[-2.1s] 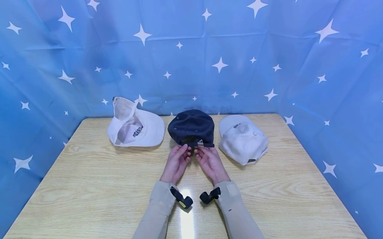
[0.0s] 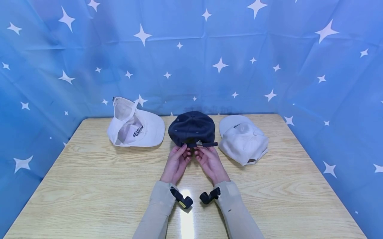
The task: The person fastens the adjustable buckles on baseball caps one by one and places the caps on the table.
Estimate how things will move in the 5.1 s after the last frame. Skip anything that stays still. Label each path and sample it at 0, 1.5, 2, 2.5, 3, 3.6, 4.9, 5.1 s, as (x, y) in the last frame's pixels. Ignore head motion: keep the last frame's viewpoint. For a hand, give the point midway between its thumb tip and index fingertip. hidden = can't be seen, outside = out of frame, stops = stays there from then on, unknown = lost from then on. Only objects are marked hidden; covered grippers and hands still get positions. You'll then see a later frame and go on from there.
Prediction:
navy baseball cap: (192, 129) (191, 129) (190, 130) (190, 131) (189, 130) (187, 131) stops
right hand: (204, 147) (202, 147) (201, 148) (199, 149) (199, 150) stops

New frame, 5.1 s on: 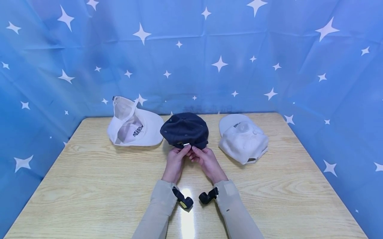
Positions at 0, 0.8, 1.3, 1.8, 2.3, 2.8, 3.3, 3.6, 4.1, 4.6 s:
navy baseball cap: (184, 131) (187, 129) (188, 130) (188, 129) (191, 134) (194, 136) (196, 137) stops
left hand: (195, 147) (179, 140) (179, 144) (178, 140) (182, 137) stops
right hand: (196, 150) (202, 146) (204, 145) (211, 138) (213, 140) (215, 139) (221, 138) (221, 137) (221, 135) (222, 134)

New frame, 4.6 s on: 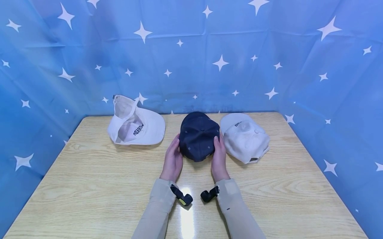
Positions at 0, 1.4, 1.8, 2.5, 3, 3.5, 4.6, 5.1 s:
white baseball cap with black lettering: (135, 124) (135, 124) (135, 124) (131, 123) (133, 118) (141, 109) (160, 123) (153, 133)
left hand: (183, 137) (162, 140) (151, 140) (146, 142) (149, 140) (150, 137) (147, 140) (144, 139)
right hand: (223, 134) (210, 135) (177, 149) (173, 148) (174, 147) (179, 143) (180, 147) (177, 147)

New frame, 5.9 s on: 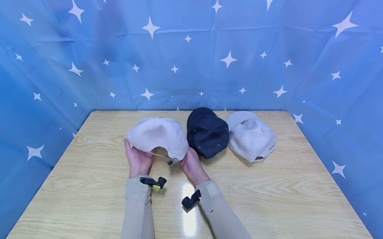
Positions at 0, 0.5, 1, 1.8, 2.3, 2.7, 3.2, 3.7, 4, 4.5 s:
white baseball cap with black lettering: (158, 137) (158, 135) (158, 133) (163, 131) (162, 130) (160, 130) (162, 130) (161, 130) (161, 130) (157, 130)
left hand: (138, 134) (135, 132) (136, 132) (164, 138) (162, 137) (150, 141) (170, 145) (174, 153) (173, 150) (162, 141)

